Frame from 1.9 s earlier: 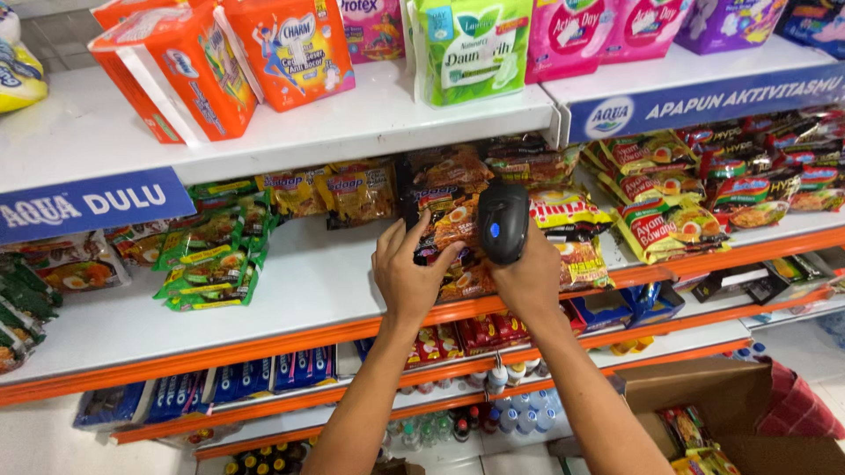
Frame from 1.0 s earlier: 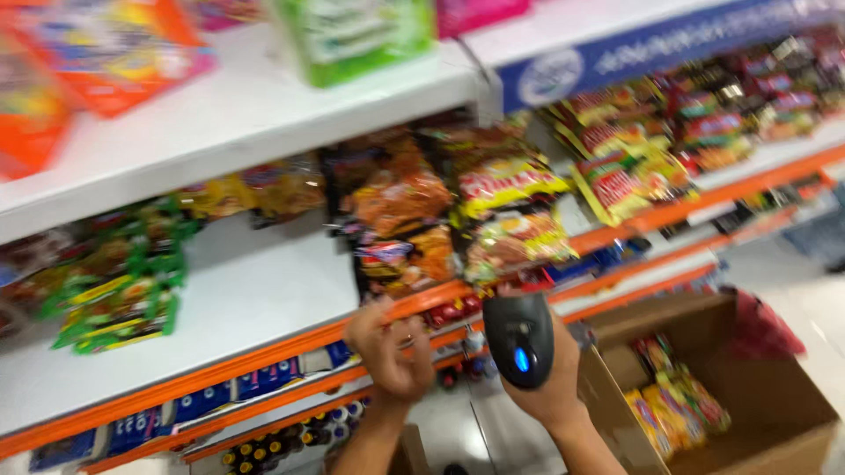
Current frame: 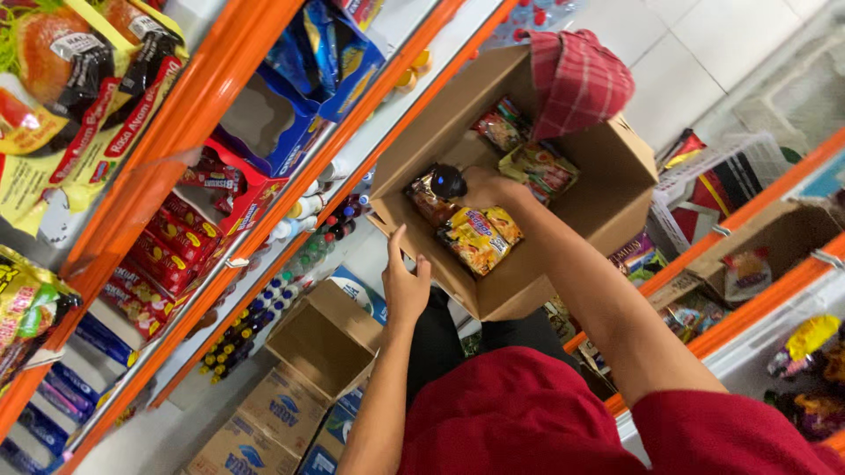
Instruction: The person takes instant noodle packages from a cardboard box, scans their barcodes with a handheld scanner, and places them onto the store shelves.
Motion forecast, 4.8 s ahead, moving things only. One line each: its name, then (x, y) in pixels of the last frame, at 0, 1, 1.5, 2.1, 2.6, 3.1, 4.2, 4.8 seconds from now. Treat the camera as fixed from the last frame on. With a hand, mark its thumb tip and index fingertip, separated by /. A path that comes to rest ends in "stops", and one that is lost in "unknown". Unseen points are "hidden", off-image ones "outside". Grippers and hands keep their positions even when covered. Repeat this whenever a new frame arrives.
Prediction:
black handheld barcode scanner: (448, 182) (417, 178) (404, 186) (490, 222) (473, 267) (257, 337) (180, 474) (140, 464)
black and orange Sedaap noodle pack: (428, 201) (430, 205) (414, 171) (433, 224) (392, 299) (222, 403) (100, 466) outside
left hand: (422, 253)/(401, 220) (414, 248)/(402, 223) (410, 245)/(392, 220) (411, 257)/(374, 232) (366, 283)/(404, 285) (160, 470)/(219, 400) (99, 474)/(126, 435) outside
right hand: (463, 200)/(468, 190) (433, 199)/(437, 184) (422, 204)/(429, 189) (486, 257)/(474, 214) (438, 303)/(434, 264) (251, 367)/(249, 350) outside/(148, 465) outside/(130, 467)

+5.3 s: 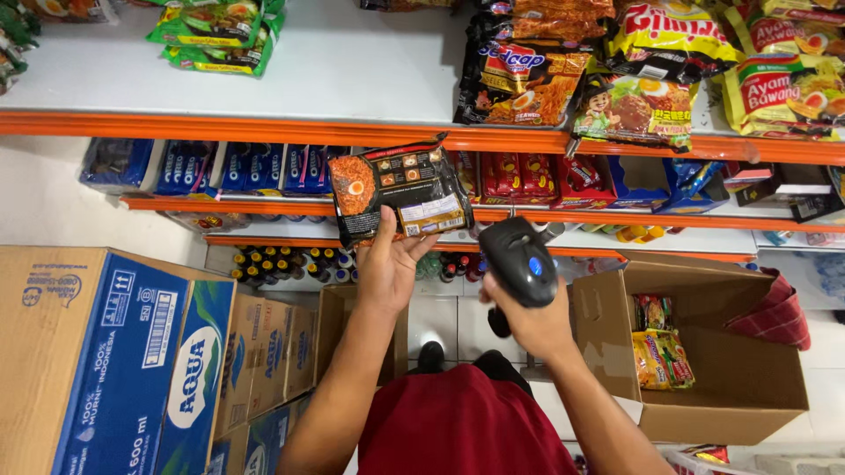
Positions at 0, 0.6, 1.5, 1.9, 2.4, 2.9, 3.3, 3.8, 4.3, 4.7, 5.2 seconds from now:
black handheld barcode scanner: (518, 263) (503, 274) (599, 233) (628, 226) (614, 138) (575, 8) (571, 104) (603, 319) (641, 314) (614, 299) (600, 296)
black and orange Sedaap noodle pack: (400, 194) (407, 192) (502, 224) (500, 204) (532, 41) outside outside outside hidden hidden hidden
left hand: (385, 211)/(403, 200) (402, 212)/(415, 198) (493, 255)/(454, 215) (489, 250)/(461, 177) (510, 101)/(476, 19) outside (512, 35)/outside (586, 294)/(581, 290) (622, 335)/(637, 316) (613, 373)/(614, 358) (584, 357)/(586, 324)
right hand: (487, 280)/(489, 270) (475, 299)/(480, 294) (536, 250)/(574, 204) (562, 235)/(594, 205) (569, 147)/(608, 85) (552, 42)/outside (542, 129)/(598, 55) (580, 331)/(607, 315) (629, 325)/(637, 329) (608, 310)/(615, 312) (601, 307)/(605, 304)

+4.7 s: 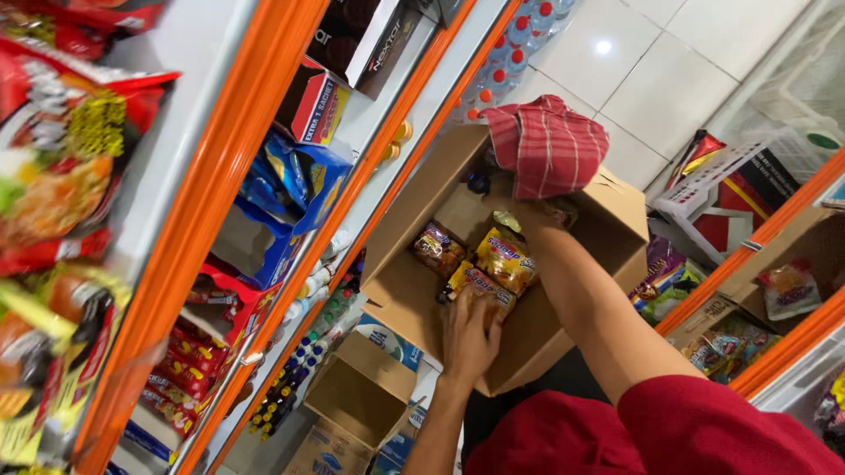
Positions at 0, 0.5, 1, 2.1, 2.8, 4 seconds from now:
black handheld barcode scanner: (478, 181) (473, 179) (460, 196) (473, 378) (446, 342) (521, 314)
red Indomie Hype Abis noodle pack: hidden hidden hidden (441, 279) (413, 394) (404, 332)
left hand: (496, 322)/(491, 300) (494, 277)/(474, 238) (506, 277)/(493, 238) (421, 287)/(413, 262) (403, 399)/(402, 354) (387, 377)/(374, 333)
right hand: (481, 203)/(492, 189) (480, 194)/(486, 176) (475, 206)/(476, 194) (487, 386)/(469, 355) (420, 376)/(430, 346) (469, 336)/(483, 323)

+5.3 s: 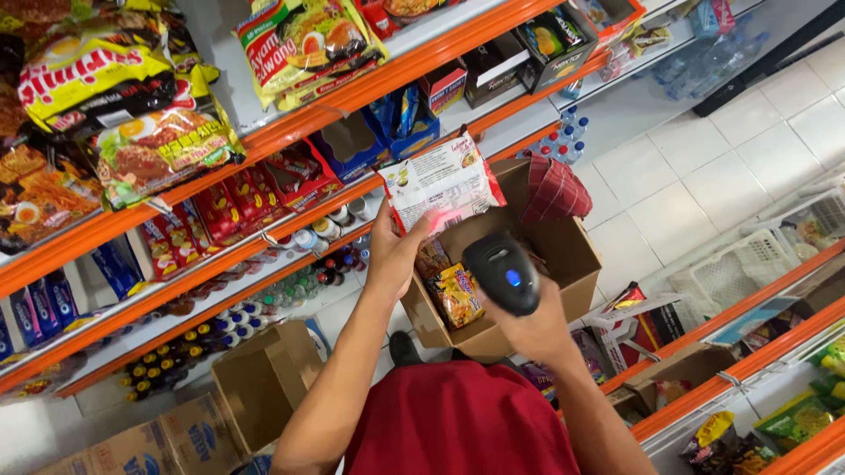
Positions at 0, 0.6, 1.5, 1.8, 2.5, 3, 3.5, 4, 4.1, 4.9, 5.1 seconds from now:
black handheld barcode scanner: (502, 272) (560, 224) (560, 76) (533, 26) outside (471, 53) (520, 118) (568, 248) (561, 248) (513, 235) (500, 230)
red Indomie Hype Abis noodle pack: (441, 183) (474, 201) (439, 95) (425, 25) outside outside outside hidden hidden hidden hidden
black and orange Sedaap noodle pack: (430, 259) (430, 259) (430, 259) (430, 259) (430, 259) (430, 259) (430, 259) (430, 259) (430, 259) (441, 223) (444, 231)
left hand: (432, 215)/(417, 189) (448, 239)/(445, 209) (414, 118)/(370, 75) (422, 58)/outside (411, 3)/outside outside (455, 177)/(451, 165) (440, 254)/(438, 252) (450, 257)/(447, 252) (450, 252)/(440, 240) (441, 250)/(433, 227)
right hand: (482, 299)/(489, 286) (510, 249)/(524, 221) (513, 106)/(534, 54) (483, 54)/(505, 14) outside (443, 73)/(444, 68) (486, 133)/(490, 110) (549, 262)/(546, 255) (545, 262)/(540, 258) (506, 248)/(504, 252) (498, 246)/(503, 246)

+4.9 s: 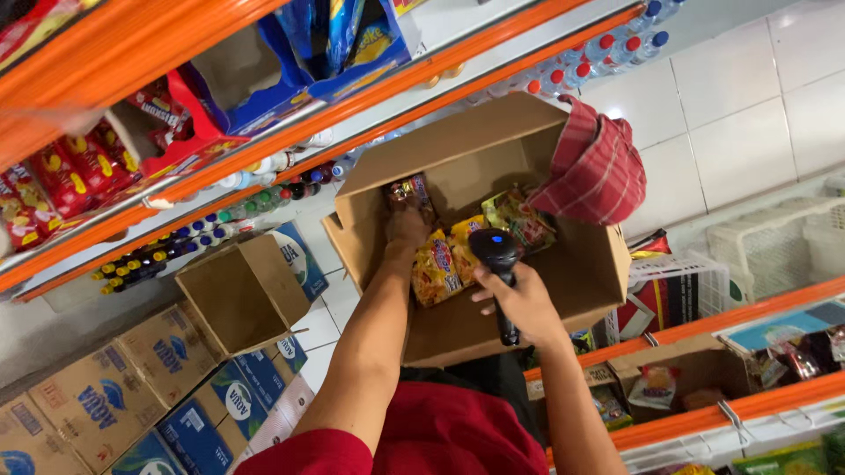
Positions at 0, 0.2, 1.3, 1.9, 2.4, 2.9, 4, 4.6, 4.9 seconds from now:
black handheld barcode scanner: (495, 251) (479, 240) (498, 232) (511, 312) (325, 426) (196, 467) outside outside outside
black and orange Sedaap noodle pack: (408, 197) (413, 206) (425, 205) (350, 373) outside outside outside outside outside
left hand: (427, 215)/(418, 196) (418, 208)/(413, 177) (416, 214)/(417, 194) (332, 317)/(344, 296) (255, 462)/(213, 358) outside/(60, 378) outside outside outside
right hand: (479, 271)/(478, 268) (469, 267)/(478, 260) (484, 260)/(495, 253) (446, 334)/(469, 317) (266, 427)/(281, 419) (163, 464)/(162, 438) outside outside outside

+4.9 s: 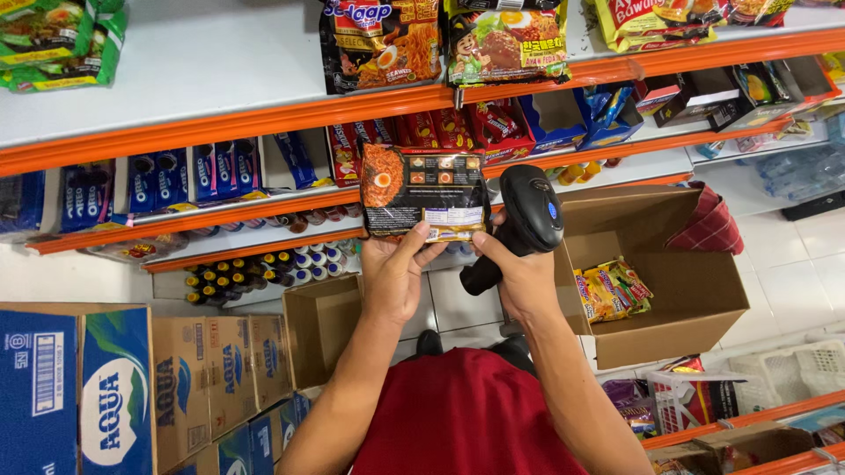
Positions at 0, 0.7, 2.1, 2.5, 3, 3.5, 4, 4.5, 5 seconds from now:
black handheld barcode scanner: (531, 208) (540, 211) (532, 236) (513, 176) (482, 34) outside outside outside (480, 241)
black and orange Sedaap noodle pack: (424, 193) (425, 190) (410, 210) (422, 183) (362, 48) outside outside outside (312, 0)
left hand: (421, 224)/(422, 211) (432, 226)/(428, 208) (413, 232)/(388, 211) (421, 224)/(433, 204) (360, 94)/(316, 32) outside outside outside (449, 231)/(444, 226)
right hand: (476, 240)/(497, 217) (491, 233)/(507, 215) (489, 262)/(498, 223) (452, 208)/(479, 155) (420, 68)/(438, 38) outside outside outside (456, 250)/(476, 229)

